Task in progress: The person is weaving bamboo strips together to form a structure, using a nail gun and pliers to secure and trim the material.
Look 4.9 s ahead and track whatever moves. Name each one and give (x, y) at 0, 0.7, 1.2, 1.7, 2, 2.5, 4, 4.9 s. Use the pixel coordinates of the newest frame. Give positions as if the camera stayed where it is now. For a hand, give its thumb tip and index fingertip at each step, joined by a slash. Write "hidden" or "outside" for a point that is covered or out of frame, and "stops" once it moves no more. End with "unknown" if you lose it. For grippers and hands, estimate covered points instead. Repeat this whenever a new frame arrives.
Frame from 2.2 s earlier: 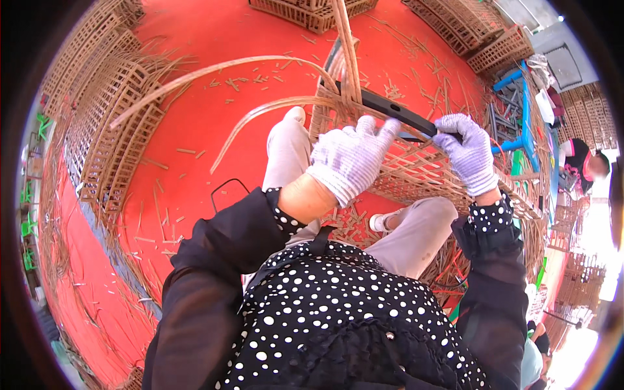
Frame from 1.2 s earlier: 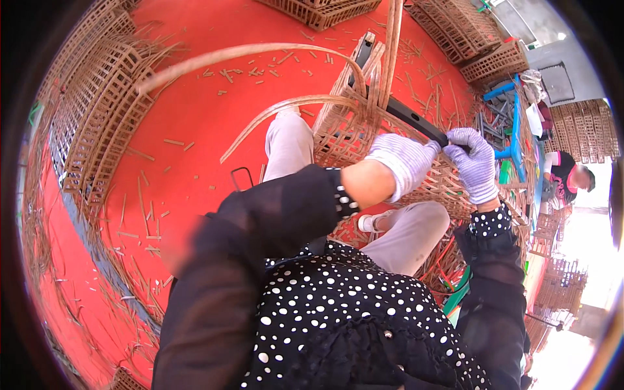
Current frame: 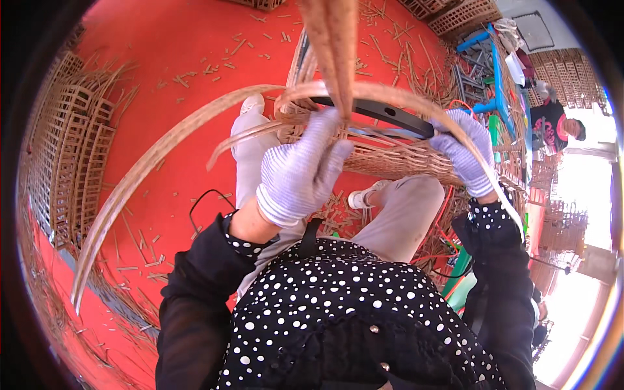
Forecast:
woven bamboo panel on black metal frame: (405, 151) (405, 162) (422, 174) (418, 173) (411, 171) (406, 171) (406, 181) (427, 172)
left hand: (340, 167)/(340, 137) (417, 140)/(417, 138) (445, 177)/(426, 174) (427, 104)/(404, 94) (400, 188)/(386, 156) (423, 215)/(425, 199) (412, 180)/(405, 197) (380, 145)/(383, 139)
right hand: (433, 137)/(435, 125) (423, 134)/(423, 118) (418, 155)/(429, 120) (417, 156)/(426, 144) (414, 154)/(421, 138) (412, 153)/(420, 134) (400, 163)/(412, 148) (435, 167)/(451, 151)

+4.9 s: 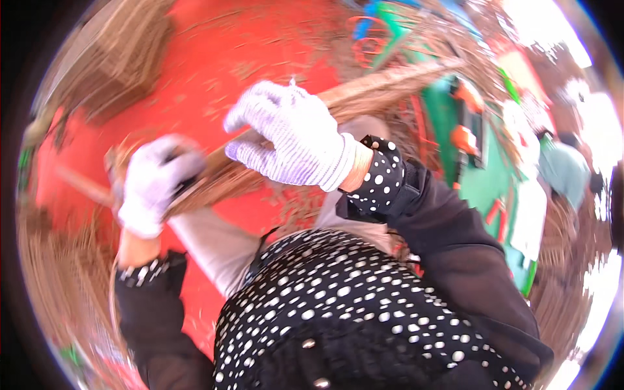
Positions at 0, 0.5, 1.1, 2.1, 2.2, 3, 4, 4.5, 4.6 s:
woven bamboo panel on black metal frame: (273, 141) (284, 131) (246, 158) (251, 165) (251, 164) (316, 124) (272, 147) (240, 160) (236, 160)
orange and black nail gun: (468, 122) (468, 122) (392, 97) (187, 174) (183, 177) (487, 142) (471, 140) stops
red-handled cutting pliers: (497, 216) hidden hidden hidden hidden hidden (513, 193) (281, 124) (274, 123)
left hand: (195, 172)/(196, 164) (211, 153)/(205, 156) (234, 137)/(224, 144) (235, 140)/(238, 134) (234, 139)/(238, 134) (220, 173)/(215, 152) (200, 163)/(207, 143) (202, 144)/(211, 139) (204, 142)/(212, 137)
right hand: (243, 144)/(242, 117) (454, 121)/(467, 117) (461, 172)/(446, 118) (351, 180)/(343, 143) (343, 179)/(338, 137) (479, 147)/(483, 143) (501, 197)/(507, 193) (322, 125)/(283, 81) (314, 127)/(270, 85)

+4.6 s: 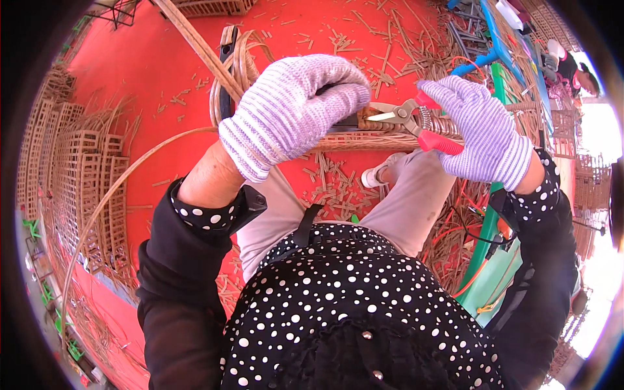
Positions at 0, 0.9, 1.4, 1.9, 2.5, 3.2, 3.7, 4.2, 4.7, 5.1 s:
woven bamboo panel on black metal frame: (375, 133) (389, 145) (378, 149) (377, 124) (382, 133) (364, 142) (377, 149) (377, 146) (382, 137) (368, 144)
red-handled cutting pliers: (412, 119) (499, 275) hidden hidden hidden hidden hidden hidden hidden hidden
left hand: (357, 95)/(358, 95) (232, 101)/(213, 84) (440, 152)/(441, 137) (362, 115)/(345, 66) (367, 131)/(339, 108) (362, 125)/(337, 103) (375, 151)/(339, 115) (364, 148)/(358, 103) (348, 131)/(364, 103) (311, 73)/(321, 60)
right hand: (439, 143)/(427, 85) (512, 250)/(526, 251) (467, 159)/(458, 118) (497, 83)/(477, 93) (487, 45)/(443, 62) (412, 54)/(413, 92) (458, 88)/(456, 166) (366, 8)/(378, 34) (371, 61)/(386, 46) (359, 129)/(368, 104)

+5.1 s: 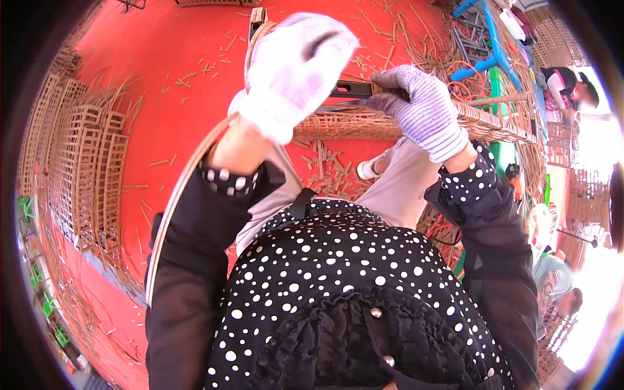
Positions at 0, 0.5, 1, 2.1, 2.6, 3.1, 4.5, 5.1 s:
woven bamboo panel on black metal frame: (375, 117) (382, 117) (381, 129) (379, 130) (373, 133) (367, 134) (385, 134) (383, 129)
left hand: (337, 44)/(346, 36) (385, 143)/(378, 132) (405, 66)/(405, 51) (371, 124)/(366, 139) (342, 122)/(360, 111) (358, 75)/(360, 67) (373, 146)/(375, 167) (363, 112)/(364, 109)
right hand: (369, 101)/(378, 82) (373, 105)/(372, 88) (372, 112)/(382, 79) (367, 114)/(366, 93) (356, 137)/(363, 109) (357, 132)/(368, 106) (364, 129)/(364, 105) (354, 126)/(373, 106)

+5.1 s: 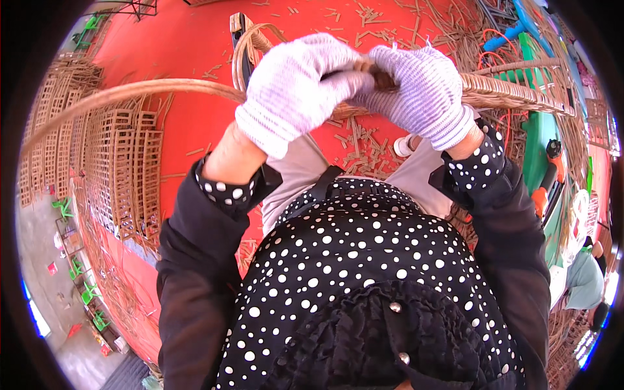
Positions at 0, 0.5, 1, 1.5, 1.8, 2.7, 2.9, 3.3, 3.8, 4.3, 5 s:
woven bamboo panel on black metal frame: (385, 97) (405, 70) (437, 57) (426, 54) (422, 52) (429, 28) (430, 40) (429, 37) (430, 33) (424, 38) (430, 47)
orange and black nail gun: (549, 180) (549, 180) (549, 180) (554, 181) (594, 208) (427, 62) (423, 65) (419, 58) (414, 59) (476, 69) (548, 212)
left hand: (356, 80)/(358, 77) (360, 24)/(345, 27) (362, 6)/(357, 9) (366, 5)/(363, 9) (357, 4)/(351, 4) outside outside outside outside outside (398, 51)/(376, 16)
right hand: (353, 98)/(372, 73) (476, 61)/(499, 40) (549, 178)/(554, 182) (545, 175)/(548, 178) (579, 218)/(581, 207) (432, 86)/(403, 71) (430, 86)/(399, 70) (431, 84)/(394, 69) (429, 90)/(399, 71) (419, 115)/(443, 90) (543, 205)/(558, 214)

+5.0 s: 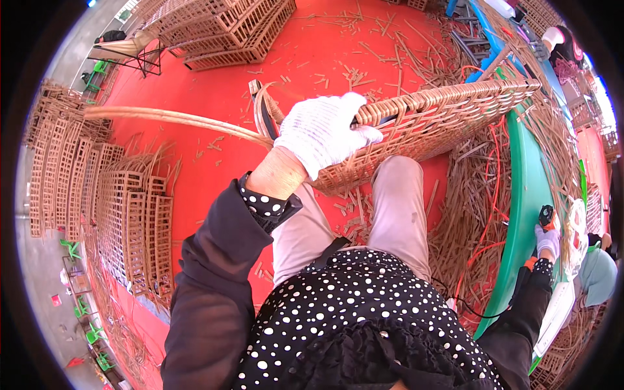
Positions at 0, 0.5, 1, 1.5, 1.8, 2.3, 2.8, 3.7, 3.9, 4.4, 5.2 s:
woven bamboo panel on black metal frame: (405, 127) (389, 144) (380, 152) (364, 161) (364, 161) (382, 153) (371, 163) (368, 176) (369, 175) (384, 168) (401, 157)
orange and black nail gun: (543, 234) (533, 256) stops
left hand: (377, 138)/(354, 103) (271, 90)/(279, 71) (292, 207)/(290, 228) (166, 152)/(211, 164) (183, 157)/(235, 110) (346, 156)/(325, 123) (358, 169)/(328, 147) (352, 186)/(324, 179) (355, 189)/(329, 175) (363, 188)/(358, 163) (340, 170)/(336, 142)
right hand: (538, 229)/(554, 231) (423, 110)/(425, 82) (327, 121)/(334, 110) (318, 108)/(319, 118) (405, 127)/(390, 135) (435, 133)/(410, 145) (409, 122)/(365, 125) (249, 40)/(247, 67) (275, 52)/(273, 68) (314, 75)/(319, 74) (355, 190)/(354, 166)

